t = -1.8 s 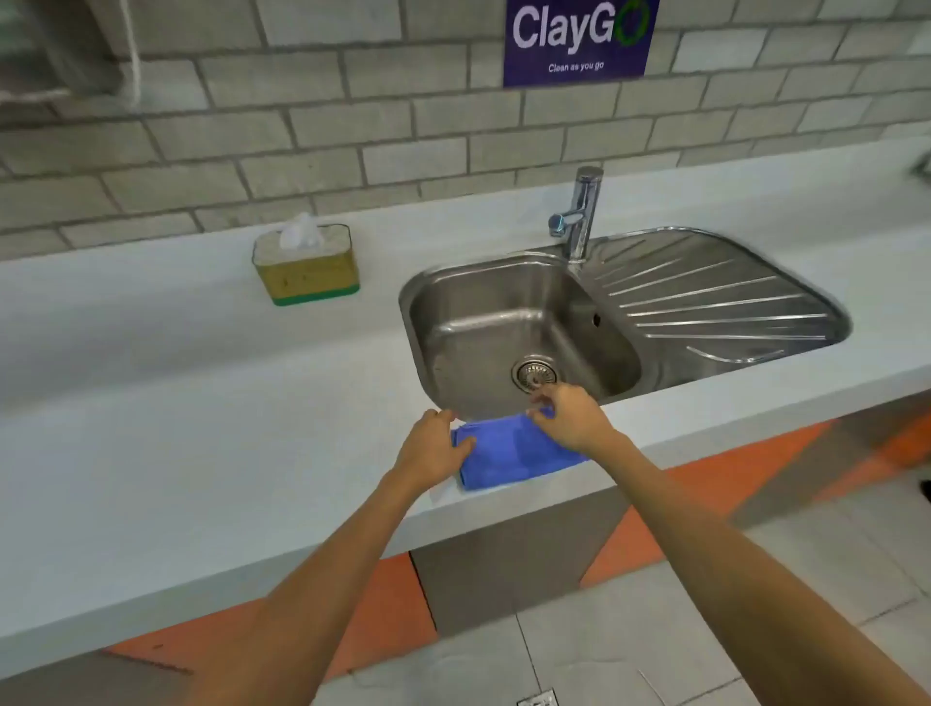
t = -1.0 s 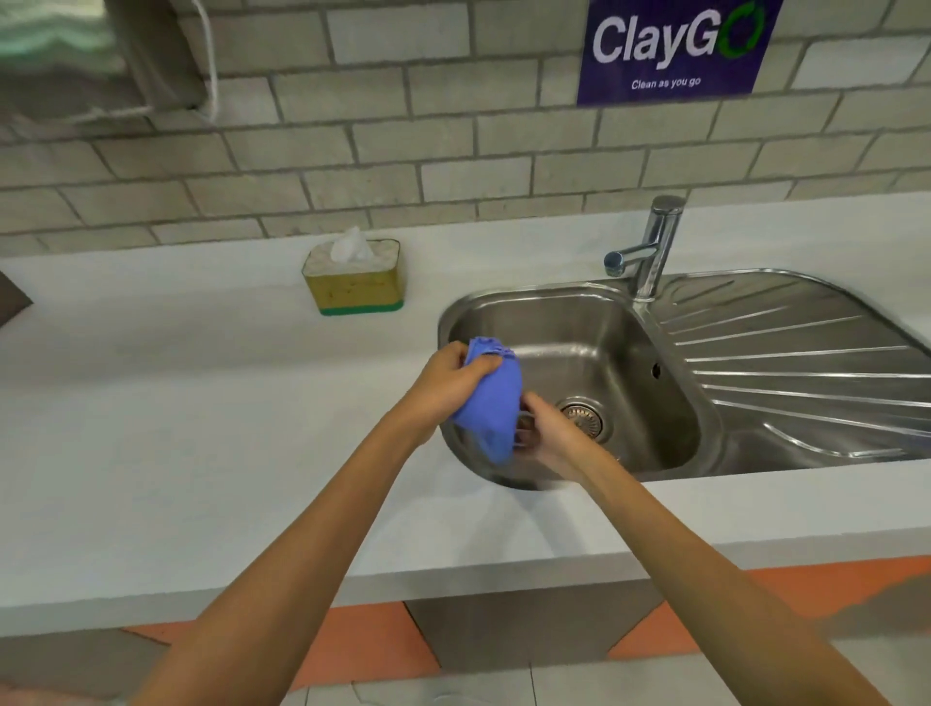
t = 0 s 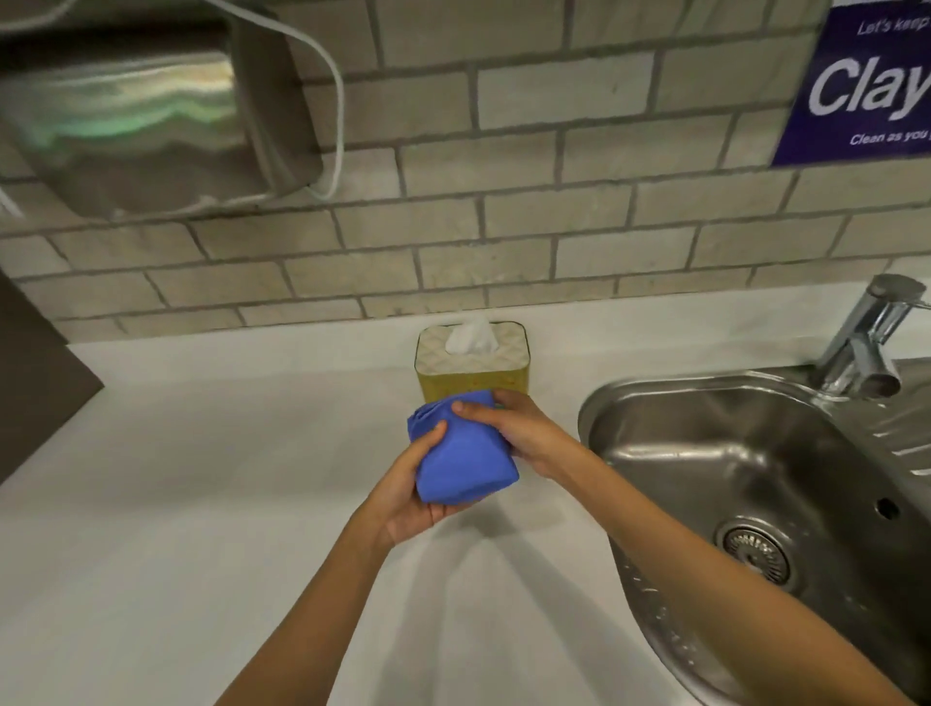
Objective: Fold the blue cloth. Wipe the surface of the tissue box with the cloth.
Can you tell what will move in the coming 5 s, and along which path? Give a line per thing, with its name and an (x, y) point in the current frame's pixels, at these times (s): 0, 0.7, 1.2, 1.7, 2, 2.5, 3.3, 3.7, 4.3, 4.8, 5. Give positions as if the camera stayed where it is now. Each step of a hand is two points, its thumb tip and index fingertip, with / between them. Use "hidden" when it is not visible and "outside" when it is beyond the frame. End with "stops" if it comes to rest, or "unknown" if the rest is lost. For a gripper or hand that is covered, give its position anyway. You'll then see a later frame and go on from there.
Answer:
blue cloth: (463, 453) (400, 366) (407, 376) (404, 448) (396, 462) (401, 436) (436, 421) (430, 422) (445, 431) (451, 436) (445, 428)
yellow and green tissue box: (473, 362) (473, 364) (479, 384) (489, 459) (487, 475) (486, 450) (492, 446) stops
left hand: (446, 423)/(475, 430) (407, 359)/(403, 366) (419, 370)/(414, 384) (415, 416)/(409, 438) (417, 420)/(406, 452) (416, 394)/(405, 438) (436, 420)/(424, 413) (459, 436)/(432, 404) (469, 445)/(458, 422) (481, 453)/(467, 415) (484, 420)/(466, 389)
right hand: (452, 402)/(450, 402) (526, 349)/(521, 353) (529, 375)/(523, 375) (555, 416)/(543, 435) (553, 422)/(556, 438) (545, 411)/(540, 406) (526, 500)/(538, 403) stops

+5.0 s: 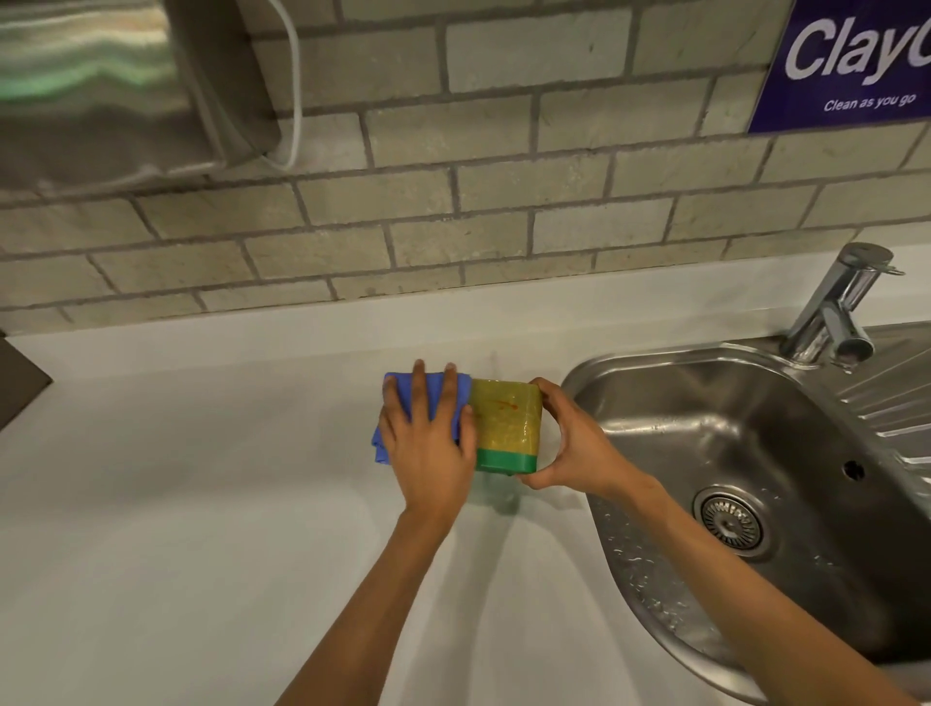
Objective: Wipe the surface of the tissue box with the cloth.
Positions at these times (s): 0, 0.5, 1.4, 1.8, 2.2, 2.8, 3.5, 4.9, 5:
blue cloth: (423, 413) (460, 401) (497, 420) (410, 409) (413, 447) (421, 472) (376, 420) (395, 472) (390, 473)
yellow and green tissue box: (471, 424) (469, 417) (458, 423) (458, 428) (456, 424) (459, 424) (456, 421) (478, 444) (477, 450)
left hand: (464, 404)/(445, 372) (503, 398)/(486, 363) (538, 453)/(538, 422) (423, 406)/(404, 379) (445, 414)/(408, 414) (437, 450)/(413, 436) (394, 408)/(387, 389) (406, 438)/(409, 435) (403, 430)/(404, 438)
right hand: (512, 479)/(520, 388) (519, 476)/(527, 384) (507, 477)/(519, 386) (501, 489)/(511, 391) (467, 521)/(470, 424) (465, 525)/(460, 462) (541, 358)/(538, 365) (544, 426)/(542, 396) (549, 414)/(544, 389)

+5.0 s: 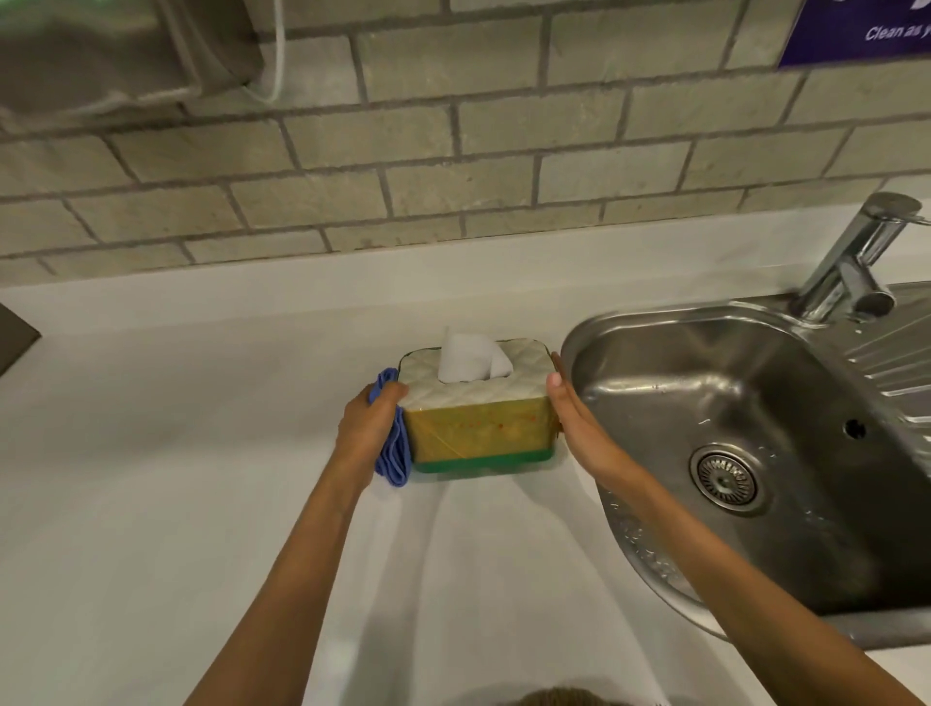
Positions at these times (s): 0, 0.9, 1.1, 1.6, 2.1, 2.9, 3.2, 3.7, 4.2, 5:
blue cloth: (390, 429) (411, 373) (426, 375) (436, 381) (490, 378) (482, 426) (471, 394) (477, 395) (427, 377) (404, 429)
yellow and green tissue box: (479, 406) (480, 403) (486, 401) (487, 395) (466, 395) (470, 397) (476, 392) (477, 390) (478, 391) (460, 399)
left hand: (402, 386)/(404, 395) (435, 378)/(417, 340) (474, 381)/(454, 347) (476, 386)/(460, 349) (525, 390)/(512, 350) (511, 450)/(510, 401) (518, 399)/(497, 362) (521, 397)/(503, 358) (439, 377)/(426, 345) (384, 405)/(382, 401)
right hand: (554, 369)/(548, 345) (534, 356)/(515, 367) (529, 362)/(514, 370) (536, 362)/(529, 365) (541, 360)/(519, 370) (520, 368)/(529, 373) (526, 367)/(539, 367) (525, 363)/(539, 362) (522, 371)/(543, 361) (461, 447)/(529, 329)

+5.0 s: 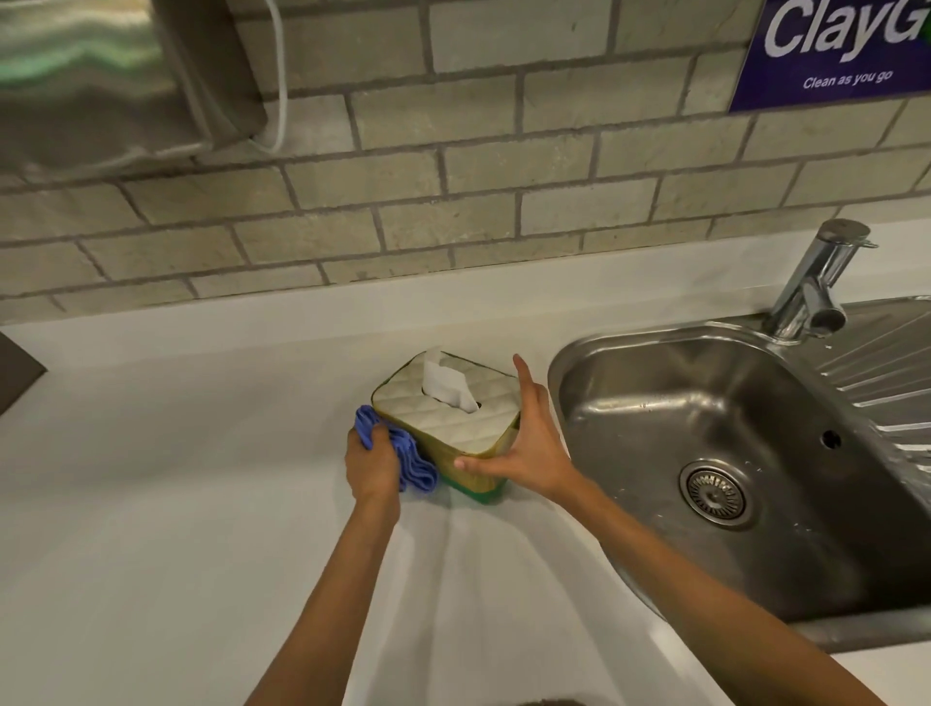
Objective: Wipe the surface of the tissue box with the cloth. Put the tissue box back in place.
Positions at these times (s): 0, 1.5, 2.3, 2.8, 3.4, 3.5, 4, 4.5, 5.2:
blue cloth: (397, 450) (462, 541) (619, 557) (725, 668) (746, 684) (746, 684) (746, 684) (746, 684) hidden
yellow and green tissue box: (451, 421) (450, 427) (450, 427) (450, 427) (450, 427) (450, 427) (454, 430) (450, 385) (451, 333)
left hand: (378, 427)/(376, 424) (445, 514)/(482, 527) (589, 573)/(595, 551) (697, 670)/(672, 666) (663, 543)/(642, 554) (621, 509)/(609, 523) (438, 472)/(450, 478) (392, 376)/(402, 384) (388, 295)/(396, 311)
right hand: (451, 464)/(513, 352) (466, 609)/(471, 521) (739, 561)/(748, 558) outside/(916, 703) (736, 543)/(738, 523) (691, 514)/(691, 496) (536, 389)/(542, 378) (506, 357)/(509, 343) (498, 319)/(496, 310)

